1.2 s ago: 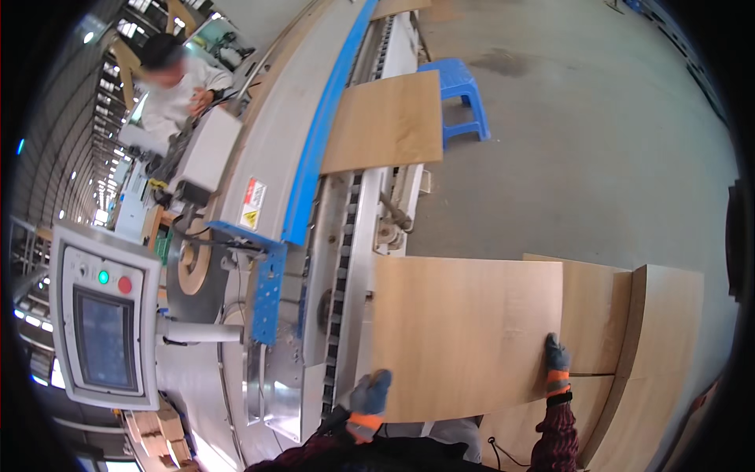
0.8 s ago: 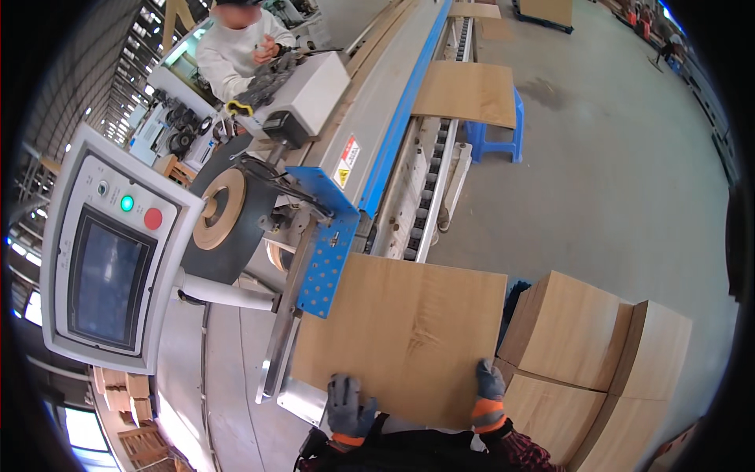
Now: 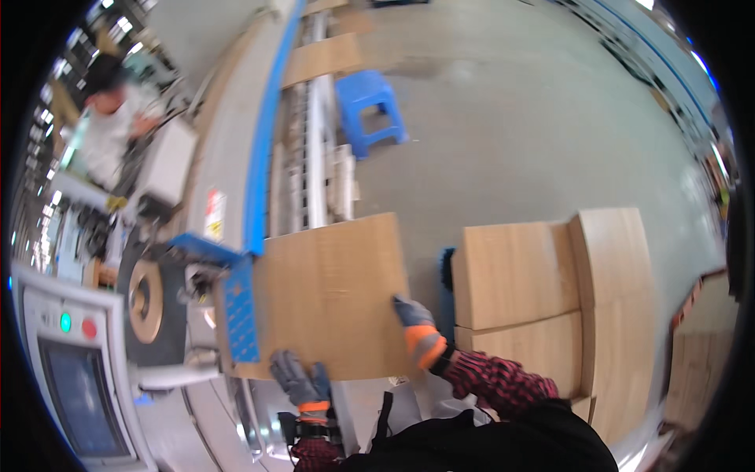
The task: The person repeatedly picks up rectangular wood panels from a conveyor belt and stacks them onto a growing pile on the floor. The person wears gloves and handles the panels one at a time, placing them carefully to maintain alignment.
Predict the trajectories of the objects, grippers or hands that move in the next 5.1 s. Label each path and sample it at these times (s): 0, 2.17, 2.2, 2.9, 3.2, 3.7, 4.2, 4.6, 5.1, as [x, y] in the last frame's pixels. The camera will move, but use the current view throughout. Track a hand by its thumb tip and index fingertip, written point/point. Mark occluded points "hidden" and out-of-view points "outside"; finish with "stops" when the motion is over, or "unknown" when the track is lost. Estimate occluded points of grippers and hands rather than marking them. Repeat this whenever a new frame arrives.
light wood panel: [321, 301] [317, 59] [317, 59] [317, 59] [317, 59] [317, 59] [317, 59] [317, 59] hidden
light wood panel: [519, 273] [462, 276] [458, 282] [331, 364] [322, 327] [333, 248] [323, 9] stops
light wood panel: hidden [527, 269] [527, 269] [527, 269] [527, 269] [510, 272] [496, 277] [452, 295] [353, 355]
left hand: [316, 366]/[289, 354] [406, 292]/[405, 299] [402, 295]/[400, 301] [346, 417]/[313, 407] [334, 379]/[302, 365] [306, 300]/[282, 294] [450, 309]/[440, 309] [405, 324]/[401, 333] [345, 429]/[312, 423]
right hand: [393, 298]/[394, 306] [522, 280]/[524, 289] [518, 282]/[517, 292] [427, 370]/[421, 373] [420, 328]/[409, 331] [461, 276]/[469, 273] [543, 280]/[567, 280] [518, 290]/[515, 300] [453, 353]/[449, 362]

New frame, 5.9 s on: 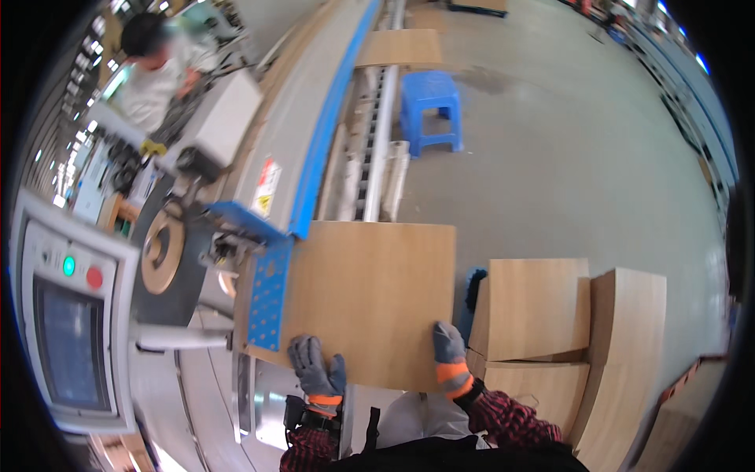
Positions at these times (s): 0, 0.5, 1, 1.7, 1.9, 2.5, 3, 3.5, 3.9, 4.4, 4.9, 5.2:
light wood panel: [357, 302] outside stops
light wood panel: [537, 308] [514, 312] [496, 313] [379, 365] [365, 362] [370, 312] [349, 235] [420, 31] stops
light wood panel: hidden hidden hidden [536, 308] [536, 308] [536, 308] [536, 305] [531, 304] [525, 293] [426, 326] [364, 331] [362, 302]
left hand: [336, 357]/[314, 343] [417, 339]/[406, 319] [464, 318]/[454, 325] [333, 427]/[296, 423] [357, 433]/[333, 420] [340, 370]/[316, 352] [377, 318]/[356, 298] [466, 329]/[465, 336] [469, 297]/[454, 303] [336, 391]/[324, 382] [335, 417]/[317, 404] [334, 370]/[314, 355]
right hand: [438, 325]/[434, 336] [554, 319]/[573, 321] [557, 328]/[568, 338] [475, 376]/[471, 389] [441, 395]/[439, 393] [437, 338]/[431, 347] [546, 313]/[557, 311] [568, 316]/[585, 325] [556, 314]/[569, 324] [492, 354]/[483, 361] [434, 375]/[428, 372] [419, 333]/[419, 340]

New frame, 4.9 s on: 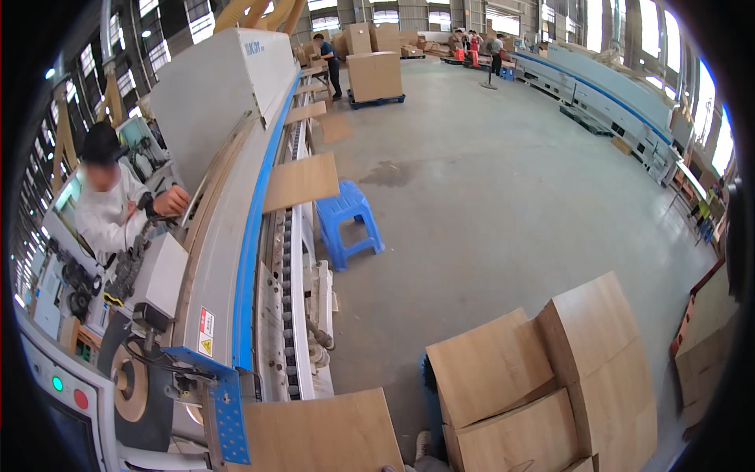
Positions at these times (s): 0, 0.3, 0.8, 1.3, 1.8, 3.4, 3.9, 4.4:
light wood panel: [319, 437] [310, 414] [317, 349] [322, 148] stops
light wood panel: [490, 367] [490, 367] [486, 367] [475, 359] [419, 404] [364, 245] stops
light wood panel: hidden hidden hidden hidden [501, 359] [482, 366] [476, 362] [409, 423]
left hand: outside outside/[285, 464] [319, 429]/[305, 422] [427, 409]/[421, 416] [358, 465]/[354, 467] [356, 427]/[341, 416] [425, 392]/[418, 402] outside
right hand: [396, 457]/[392, 457] [372, 428]/[378, 433] [491, 365]/[511, 363] [512, 367]/[533, 364] [474, 404]/[482, 414] [493, 362]/[500, 363] [525, 364]/[534, 373] [479, 415]/[484, 424]

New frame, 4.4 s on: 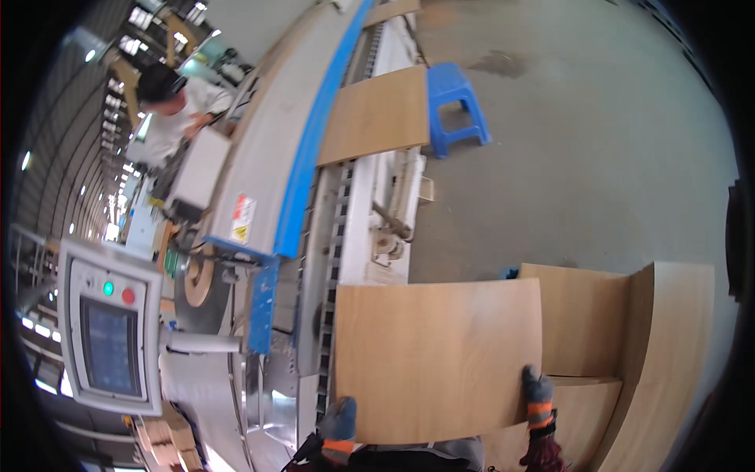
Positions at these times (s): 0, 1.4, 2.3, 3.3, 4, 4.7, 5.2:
light wood panel: [439, 358] [371, 230] [370, 59] [370, 59] [370, 59] hidden hidden
light wood panel: [572, 422] [572, 422] [562, 429] [489, 428] [291, 401] [357, 305] [338, 167]
light wood panel: hidden hidden hidden [540, 424] [540, 424] [540, 424] [525, 420]
left hand: [350, 399]/[351, 402] [333, 294]/[319, 282] [500, 390]/[500, 377] [436, 428]/[432, 422] [340, 437]/[320, 414] [332, 335]/[315, 315] [463, 432]/[459, 429]
right hand: [528, 370]/[528, 382] [515, 339]/[517, 344] [506, 376]/[512, 383] [564, 402]/[560, 409] [413, 372]/[416, 371] [523, 364]/[525, 360] [575, 431]/[589, 438]

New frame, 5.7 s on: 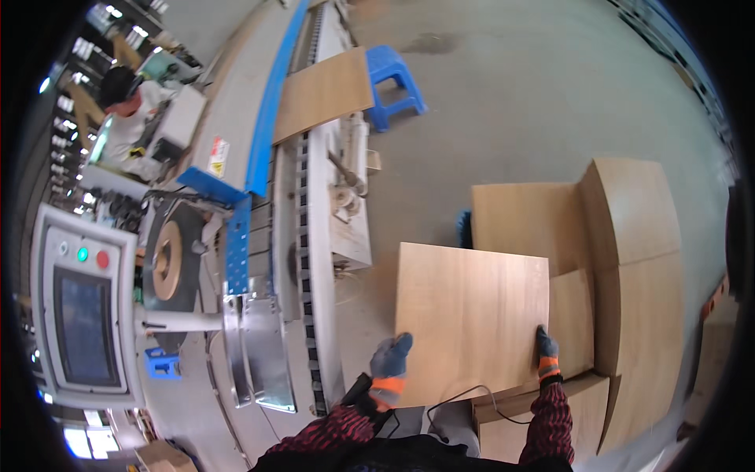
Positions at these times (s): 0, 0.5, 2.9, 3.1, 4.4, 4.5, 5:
light wood panel: [472, 321] [330, 313] [337, 13] stops
light wood panel: [570, 321] [570, 321] [348, 318] [310, 301] [322, 36] stops
light wood panel: hidden hidden [528, 333] [528, 333] [523, 333] [522, 331] [492, 321]
left hand: [403, 337]/[401, 343] [330, 382]/[301, 363] [310, 376]/[280, 366] [332, 376]/[303, 360] [432, 335]/[420, 320] [455, 347]/[451, 347] [412, 331]/[415, 341]
right hand: [539, 328]/[536, 334] [428, 322]/[431, 331] [458, 331]/[458, 335] [411, 319]/[413, 324] [583, 341]/[595, 346] [580, 343]/[591, 349] [547, 336]/[542, 349]

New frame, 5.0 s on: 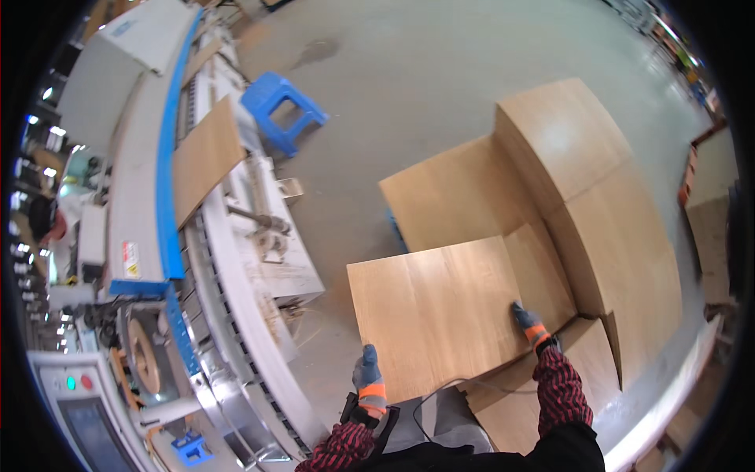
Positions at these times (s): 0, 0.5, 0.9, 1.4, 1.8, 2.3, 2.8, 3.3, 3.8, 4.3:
light wood panel: [439, 316] [272, 366] [239, 332] [235, 281] [185, 134] stops
light wood panel: [543, 277] [543, 277] [543, 277] [543, 277] [495, 305] [484, 309] [405, 323] [290, 350] [230, 329] [221, 247]
left hand: [367, 350]/[377, 356] [284, 425]/[249, 423] [292, 406]/[263, 397] [263, 348]/[235, 344] [276, 338]/[257, 328] [431, 351]/[432, 355] [338, 372]/[339, 378] [330, 452]/[323, 441] [286, 385]/[251, 381] [269, 354]/[250, 340]
right hand: [515, 301]/[518, 313] [394, 350]/[392, 345] [318, 334]/[328, 333] [291, 261]/[298, 268] [460, 276]/[467, 268] [538, 291]/[559, 292] [492, 298]/[491, 303] [369, 308]/[371, 316] [313, 291]/[321, 294] [338, 241]/[336, 260]

